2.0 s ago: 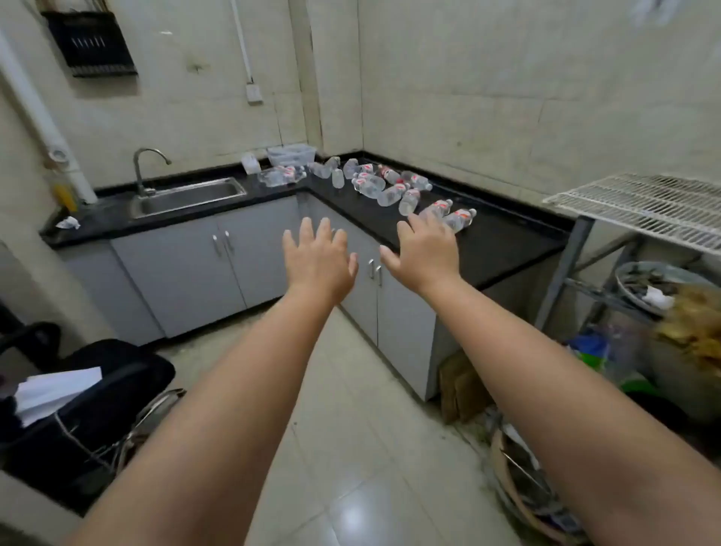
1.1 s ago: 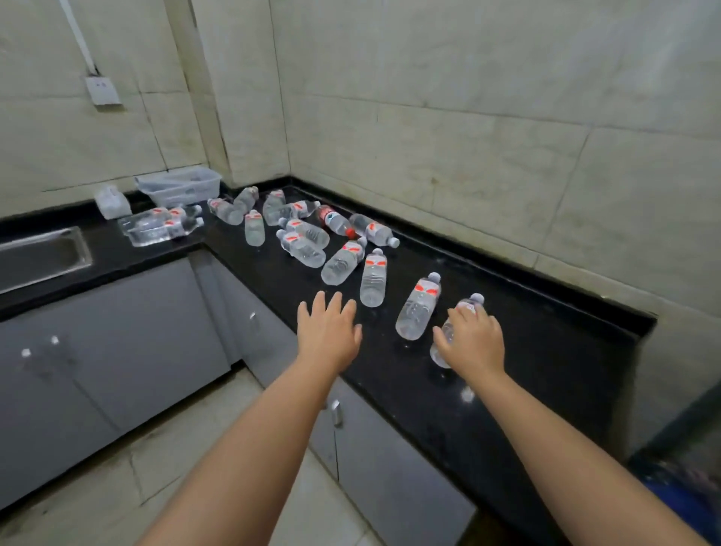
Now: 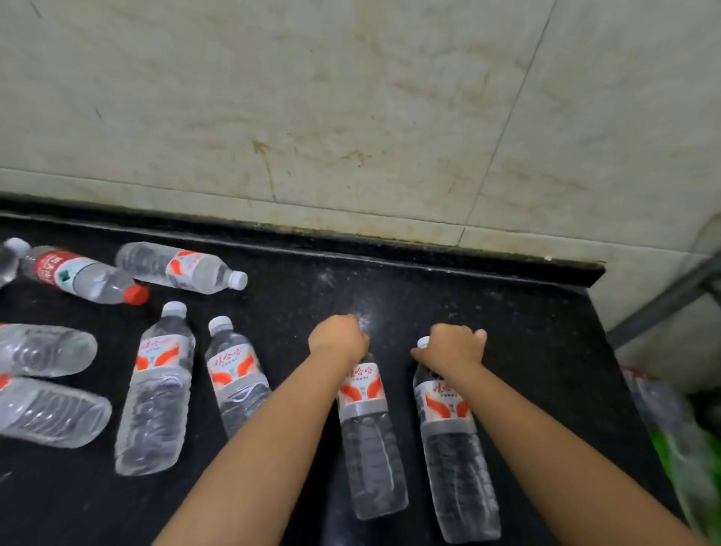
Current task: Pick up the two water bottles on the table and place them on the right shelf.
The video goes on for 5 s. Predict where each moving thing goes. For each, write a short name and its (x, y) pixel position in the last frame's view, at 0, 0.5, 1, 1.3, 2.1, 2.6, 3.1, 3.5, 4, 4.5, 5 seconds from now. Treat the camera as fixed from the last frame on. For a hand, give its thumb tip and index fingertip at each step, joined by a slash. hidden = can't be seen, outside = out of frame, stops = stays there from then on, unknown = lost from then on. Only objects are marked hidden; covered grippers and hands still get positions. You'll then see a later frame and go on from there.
white-capped clear water bottle: (370, 428) (373, 452) (668, 446) hidden outside outside outside outside outside outside outside
white-capped clear water bottle: (453, 445) (486, 486) outside hidden outside outside outside outside outside outside outside
left hand: (359, 330)/(347, 328) (391, 335)/(381, 326) (668, 391)/(706, 333) unknown
right hand: (416, 344)/(432, 343) (466, 368)/(483, 351) outside unknown

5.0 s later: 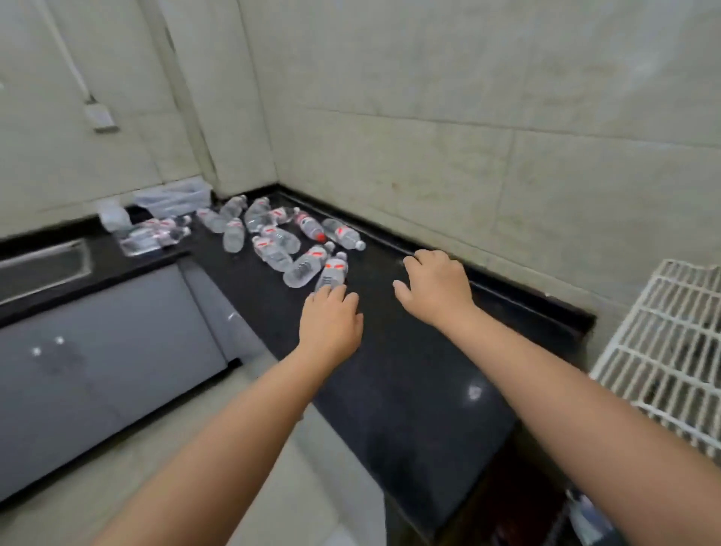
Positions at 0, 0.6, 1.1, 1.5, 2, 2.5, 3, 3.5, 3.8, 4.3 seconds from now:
white-capped clear water bottle: (308, 266) (308, 266) (308, 266) (308, 266) (300, 266) (288, 253) (303, 244) (428, 237) (720, 183) outside
white-capped clear water bottle: (332, 274) (332, 274) (332, 274) (332, 274) (326, 278) (320, 255) (310, 270) (499, 322) outside outside
left hand: (357, 314)/(349, 306) (240, 305)/(238, 307) (285, 257)/(284, 259) (324, 251)/(324, 245) (322, 246)/(319, 244) (322, 236)/(325, 233) (326, 240)/(336, 231) (514, 163)/(556, 123) outside outside
right hand: (396, 278)/(412, 263) (283, 326)/(293, 316) (318, 259)/(329, 260) (328, 256)/(339, 261) (331, 257)/(342, 259) (331, 235)/(342, 236) (324, 245)/(346, 237) (558, 142)/(599, 126) outside outside

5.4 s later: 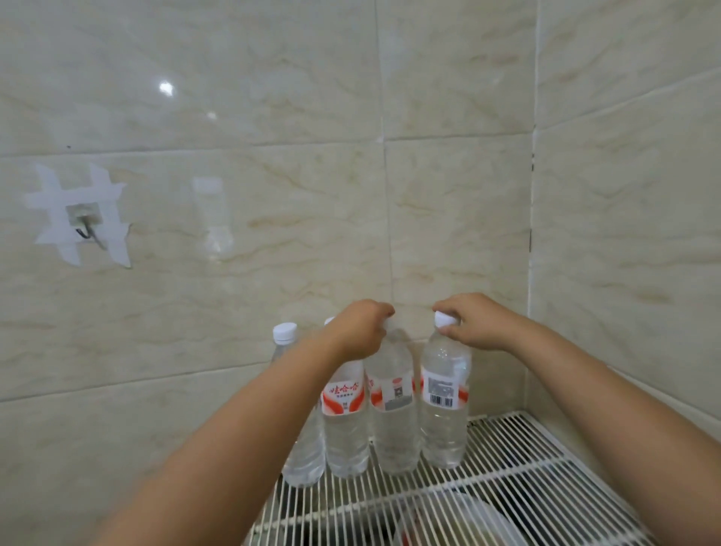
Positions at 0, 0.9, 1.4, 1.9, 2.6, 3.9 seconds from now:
white-capped clear water bottle: (393, 396) (391, 396) (387, 396) (393, 394) (377, 379) (377, 379)
white-capped clear water bottle: (445, 392) (437, 391) (430, 386) (436, 390) hidden hidden
left hand: (382, 325)/(389, 303) (394, 327)/(379, 325) (382, 319)/(370, 309) (377, 338)/(378, 316) outside unknown
right hand: (436, 325)/(434, 318) (418, 326)/(416, 298) (406, 318)/(405, 296) (420, 327)/(422, 294) outside unknown

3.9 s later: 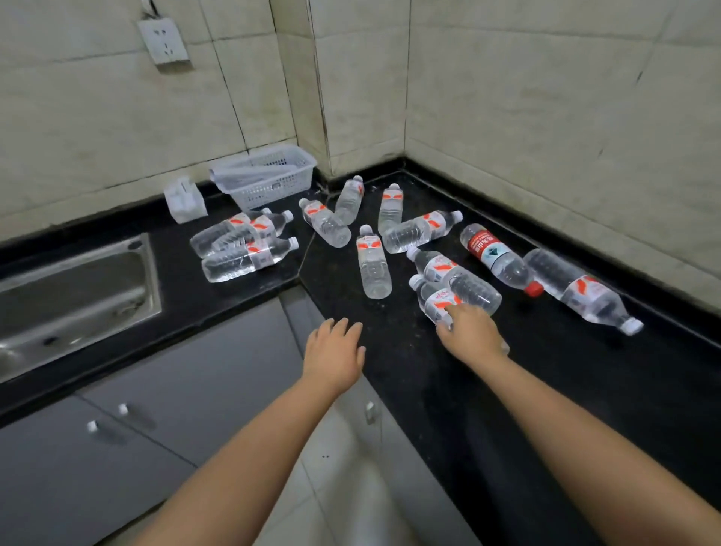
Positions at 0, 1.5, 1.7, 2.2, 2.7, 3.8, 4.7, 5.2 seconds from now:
white-capped clear water bottle: (456, 279) (473, 283) (486, 286) (504, 311) (638, 463) hidden hidden hidden
white-capped clear water bottle: (448, 310) (513, 338) (512, 352) (511, 367) outside hidden hidden hidden
left hand: (363, 343)/(358, 317) (443, 248)/(465, 243) (475, 247)/(502, 241) (528, 278)/(555, 272) outside unknown
right hand: (442, 319)/(449, 313) (520, 266)/(544, 272) (521, 284)/(553, 293) (525, 319)/(560, 323) outside unknown

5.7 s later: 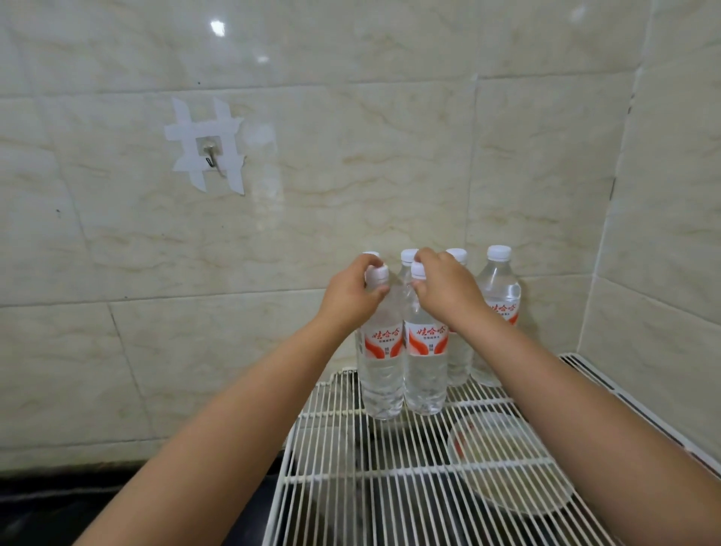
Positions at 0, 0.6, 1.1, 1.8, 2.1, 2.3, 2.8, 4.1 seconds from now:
left hand: (384, 281)/(379, 262) (375, 280)/(375, 261) (371, 280)/(371, 261) (371, 280)/(372, 263) (377, 289)/(372, 261) (357, 291)/(359, 264) outside outside
right hand: (413, 274)/(415, 254) (408, 273)/(412, 253) (405, 276)/(407, 256) (406, 274)/(410, 254) (406, 276)/(411, 255) (401, 281)/(411, 248) (45, 482)/(85, 425) outside

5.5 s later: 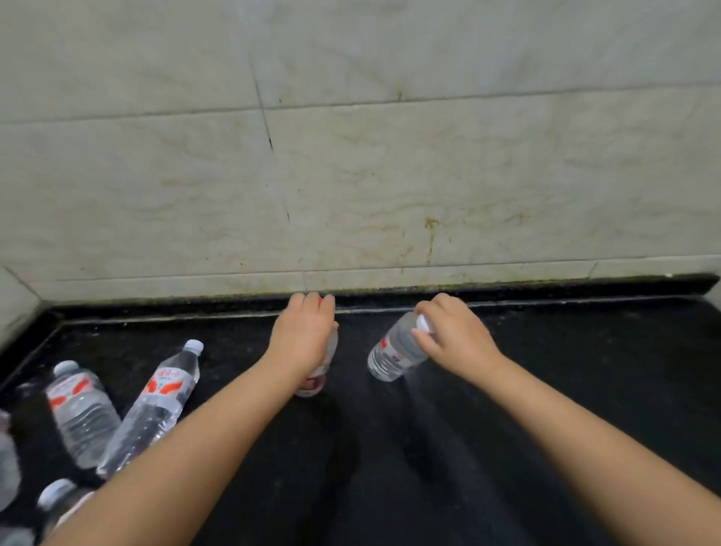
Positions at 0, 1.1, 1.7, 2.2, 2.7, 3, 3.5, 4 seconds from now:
red-capped water bottle with red label: (315, 360) outside outside outside outside outside outside outside
white-capped clear water bottle: (400, 347) hidden outside outside outside outside outside outside

